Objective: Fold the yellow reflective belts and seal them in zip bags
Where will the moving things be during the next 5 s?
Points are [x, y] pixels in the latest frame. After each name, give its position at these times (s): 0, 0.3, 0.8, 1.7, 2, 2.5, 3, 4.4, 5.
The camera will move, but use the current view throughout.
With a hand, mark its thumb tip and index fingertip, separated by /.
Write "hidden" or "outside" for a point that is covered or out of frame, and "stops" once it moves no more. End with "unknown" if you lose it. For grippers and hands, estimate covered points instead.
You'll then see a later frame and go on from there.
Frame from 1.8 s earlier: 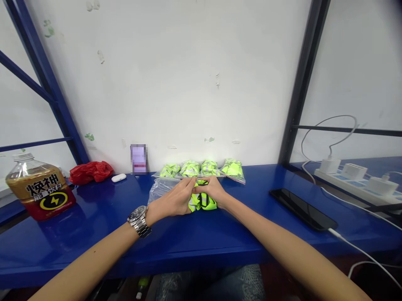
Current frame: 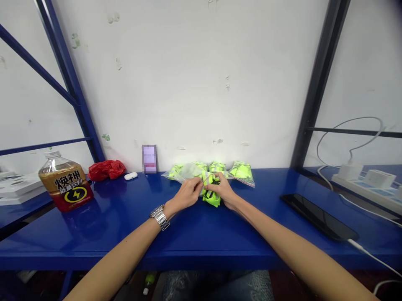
yellow reflective belt: [212, 191] [214, 191] [215, 193] [211, 195] [209, 194] [205, 197] [203, 192] [206, 191] [202, 191]
clear zip bag: [192, 172] [193, 176] [199, 187] [182, 187] [183, 186] [181, 193] [188, 190] [205, 191] [201, 192]
left hand: [202, 183]/[200, 190] [203, 190]/[200, 195] [206, 209]/[204, 176] [206, 199]/[210, 180] [206, 199]/[205, 177] [207, 204]/[210, 175] [212, 207]/[206, 167] [201, 184]/[196, 191] [194, 181]/[194, 185]
right hand: [205, 186]/[212, 178] [209, 182]/[216, 179] [208, 183]/[218, 179] [205, 186]/[203, 180] [208, 187]/[200, 183] [204, 191]/[200, 192] [203, 182]/[204, 186] [208, 176]/[221, 186] [201, 184]/[205, 181]

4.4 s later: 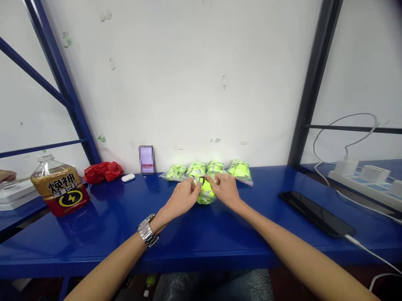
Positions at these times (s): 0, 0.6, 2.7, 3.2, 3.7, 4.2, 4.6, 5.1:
yellow reflective belt: [205, 191] [200, 191] [195, 190] [194, 191] [197, 190] [194, 185] [192, 185] [188, 185]
clear zip bag: [203, 191] [200, 193] [196, 194] [196, 194] [199, 194] [195, 189] [193, 189] [190, 188]
left hand: [200, 184]/[195, 192] [192, 181]/[192, 185] unknown
right hand: [207, 176]/[219, 186] [199, 184]/[204, 181] [208, 195]/[206, 189] [208, 194]/[208, 189] [208, 191]/[214, 195] [207, 188]/[210, 194] [195, 191]/[206, 191] [193, 193]/[196, 197]

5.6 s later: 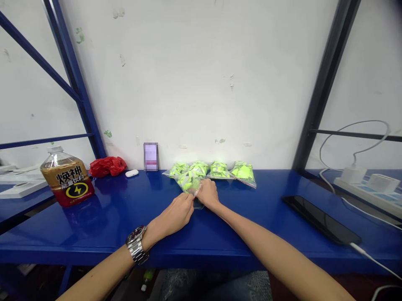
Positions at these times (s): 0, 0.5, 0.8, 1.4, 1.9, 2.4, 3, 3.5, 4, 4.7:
yellow reflective belt: [190, 182] [194, 185] [197, 184] [199, 183] [203, 184] [205, 189] [207, 191] stops
clear zip bag: [191, 186] [194, 184] [197, 183] [199, 180] [203, 180] [205, 184] [207, 187] stops
left hand: [193, 202]/[194, 207] [181, 181]/[183, 183] [181, 173]/[188, 179] [188, 170]/[187, 172] [190, 163]/[190, 165] [189, 164]/[190, 166] [190, 169]/[188, 174] [196, 168]/[193, 171] [180, 173]/[191, 176] [197, 171]/[197, 176]
right hand: [192, 188]/[198, 192] [209, 183]/[206, 176] [215, 178]/[210, 185] [217, 171]/[216, 173] [221, 165]/[225, 166] [225, 164]/[223, 167] [227, 168]/[227, 173] [222, 169]/[222, 172] [223, 171]/[222, 175] [216, 171]/[216, 174]

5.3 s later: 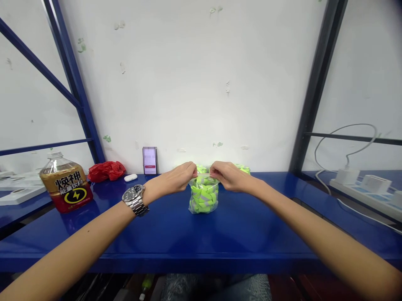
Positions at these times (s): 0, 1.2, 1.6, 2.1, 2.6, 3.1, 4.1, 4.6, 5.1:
yellow reflective belt: [204, 196] [204, 200] [203, 201] [203, 201] [194, 201] [153, 185] [161, 175] stops
clear zip bag: [204, 193] [204, 197] [203, 198] [203, 197] [193, 200] [152, 187] [160, 176] stops
left hand: [195, 175]/[193, 178] [194, 178]/[196, 181] [201, 179]/[198, 182] [200, 178]/[189, 180] [192, 199]/[194, 178] [136, 197]/[156, 188] [145, 166]/[145, 164] unknown
right hand: [215, 175]/[217, 178] [210, 177]/[213, 182] [216, 179]/[211, 180] [222, 178]/[225, 181] [200, 178]/[202, 180] [198, 196]/[205, 201] [193, 214]/[199, 215] stops

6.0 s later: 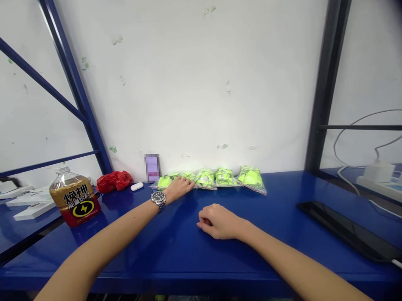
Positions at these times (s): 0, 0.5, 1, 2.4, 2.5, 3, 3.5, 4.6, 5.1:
yellow reflective belt: [186, 178] [185, 186] [183, 198] [184, 204] [190, 210] [190, 208] [198, 211] [222, 193] [222, 193]
clear zip bag: [186, 180] [186, 189] [186, 201] [194, 205] [197, 206] [197, 202] [202, 205] [188, 177] [188, 176]

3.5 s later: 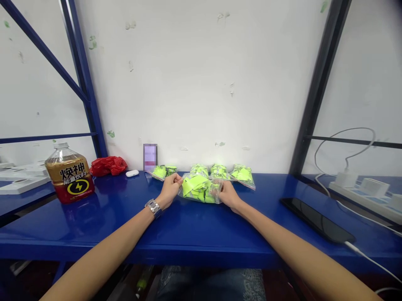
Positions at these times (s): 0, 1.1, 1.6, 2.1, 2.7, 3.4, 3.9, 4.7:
yellow reflective belt: [200, 188] [218, 182] [218, 181] [215, 187] [214, 185] [208, 184] [224, 164] [217, 168]
clear zip bag: [200, 189] [186, 167] stops
left hand: [185, 179]/[181, 183] [170, 156]/[173, 153] [181, 182]/[187, 179] [212, 178]/[203, 161] [199, 186]/[195, 188] [191, 181]/[190, 184] [226, 174]/[224, 159] [200, 187]/[202, 193]
right hand: [210, 191]/[210, 188] [236, 181]/[229, 175] [237, 181]/[229, 175] [223, 185]/[220, 180] [235, 180]/[230, 177] [218, 177]/[216, 177] [215, 123]/[213, 113] [245, 128]/[251, 122]

